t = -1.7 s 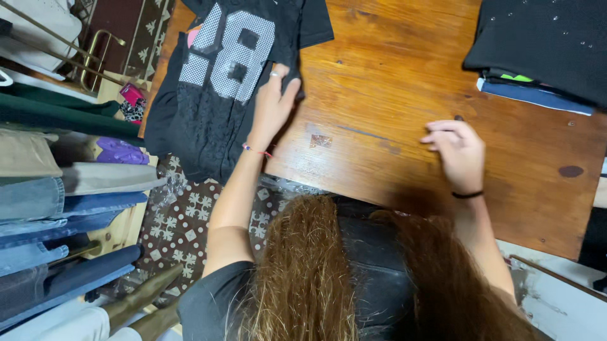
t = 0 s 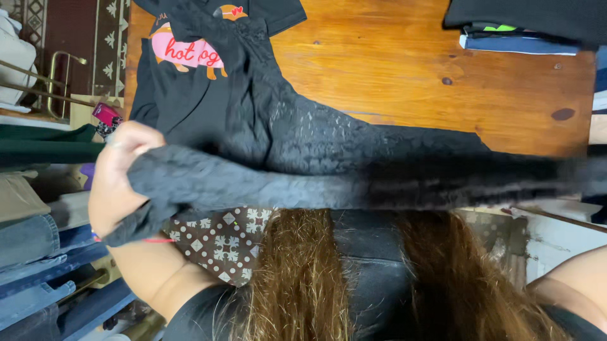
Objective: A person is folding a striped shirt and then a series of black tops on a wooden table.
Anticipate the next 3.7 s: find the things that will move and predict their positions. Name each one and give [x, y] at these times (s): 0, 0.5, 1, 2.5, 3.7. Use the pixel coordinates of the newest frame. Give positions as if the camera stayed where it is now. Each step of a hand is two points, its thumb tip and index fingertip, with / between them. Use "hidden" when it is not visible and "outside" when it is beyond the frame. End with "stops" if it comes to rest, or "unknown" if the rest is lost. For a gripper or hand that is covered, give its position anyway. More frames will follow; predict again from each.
black lace jersey with number 28: [318, 156] [342, 138] [367, 119] [374, 115] [353, 116]

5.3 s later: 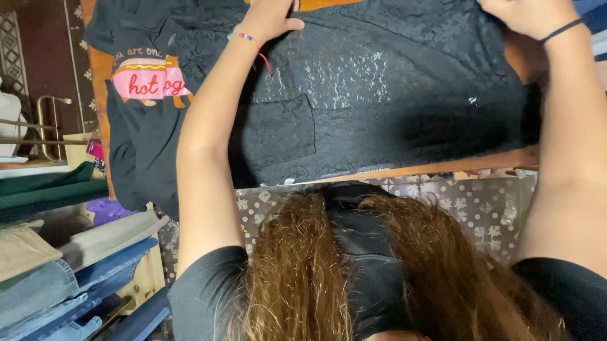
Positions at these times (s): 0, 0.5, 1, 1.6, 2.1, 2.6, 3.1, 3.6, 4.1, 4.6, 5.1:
black lace jersey with number 28: hidden hidden [368, 105] [369, 108] [351, 111] [352, 108] [370, 118] [366, 117] [337, 118] [321, 111] [324, 115]

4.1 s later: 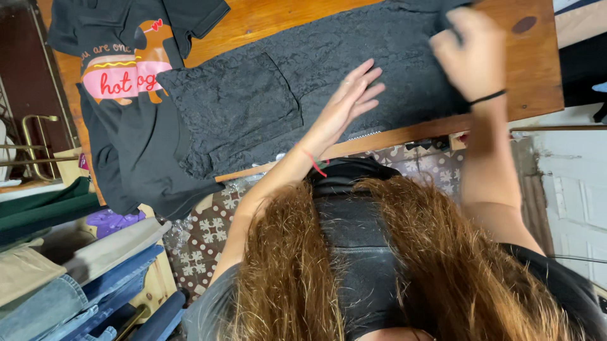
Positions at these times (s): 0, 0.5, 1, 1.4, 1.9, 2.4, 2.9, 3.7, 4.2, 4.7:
black lace jersey with number 28: [322, 87] [305, 83] [309, 87] [296, 89] [293, 91] [300, 88] [298, 91] [317, 92] [313, 96] [294, 79]
left hand: [364, 86]/[372, 67] [395, 96]/[360, 41] [362, 97]/[381, 59] [356, 82]/[361, 64] [333, 107]/[349, 66] [385, 165]/[408, 135] [375, 114]/[380, 86] [335, 94]/[323, 72] [314, 135]/[285, 96] [313, 104]/[341, 97]
right hand: [442, 40]/[447, 22] [416, 75]/[421, 37] [433, 77]/[433, 39] [377, 104]/[366, 70] [385, 93]/[404, 56] [409, 84]/[415, 52] [373, 63]/[403, 21] [351, 112]/[345, 76] [344, 102]/[350, 70] [332, 133]/[313, 100]

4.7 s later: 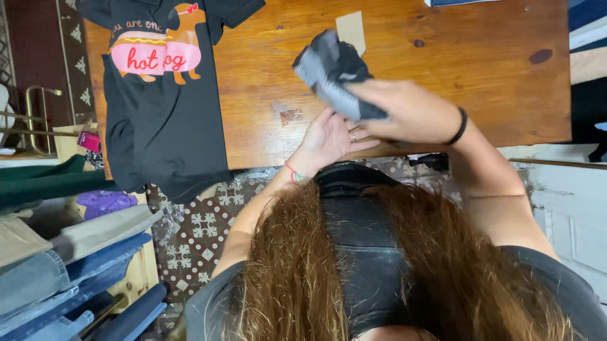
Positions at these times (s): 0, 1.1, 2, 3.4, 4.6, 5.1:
black lace jersey with number 28: [337, 76] outside outside hidden hidden hidden
black hot dog print T-shirt: [161, 87] [161, 87] [275, 81] [359, 42] [353, 100] [344, 103]
left hand: [341, 105]/[368, 103] outside/[444, 4] [283, 13]/[278, 27] [161, 93]/[167, 55] [216, 181]/[233, 166] [196, 114]/[203, 105]
right hand: [360, 134]/[345, 100] outside [291, 88]/[279, 48] [510, 111]/[527, 69] [474, 172]/[477, 162] [511, 123]/[514, 105]

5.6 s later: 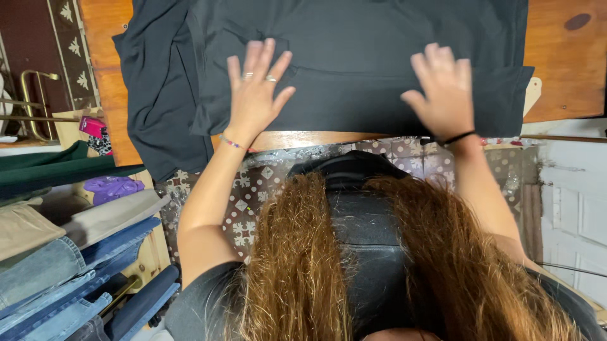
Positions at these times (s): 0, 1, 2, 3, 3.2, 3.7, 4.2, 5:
black hot dog print T-shirt: [360, 62] hidden [359, 67] [368, 79] [366, 75] [375, 82] [373, 74] [369, 80]

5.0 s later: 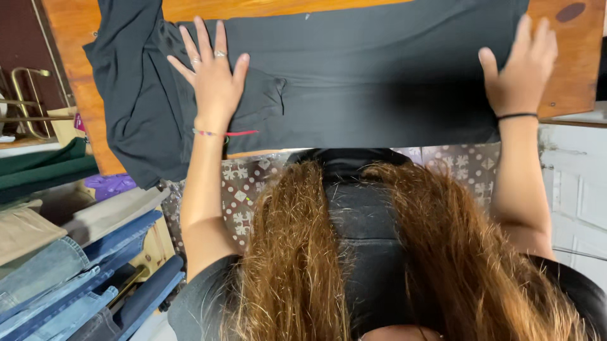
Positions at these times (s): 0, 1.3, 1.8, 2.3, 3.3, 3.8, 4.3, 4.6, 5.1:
black hot dog print T-shirt: [351, 78] [322, 74] [311, 75] [307, 77] [323, 81] outside outside outside outside
plain black sleeveless top: [133, 85] [133, 85] [133, 85] [133, 85] [133, 85] [133, 85] [133, 85] [93, 76] [188, 62]
left hand: [250, 62]/[227, 31] [404, 94]/[406, 58] [375, 81]/[363, 52] [355, 89]/[347, 33] [312, 91]/[278, 52] [317, 77]/[309, 49] [316, 87]/[320, 75] [179, 92]/[125, 79] [265, 64]/[262, 52]
right hand: [478, 56]/[522, 21] [440, 77]/[436, 44] [399, 93]/[393, 69] [395, 85]/[401, 36] [365, 82]/[352, 62] [569, 20]/[540, 11] unknown

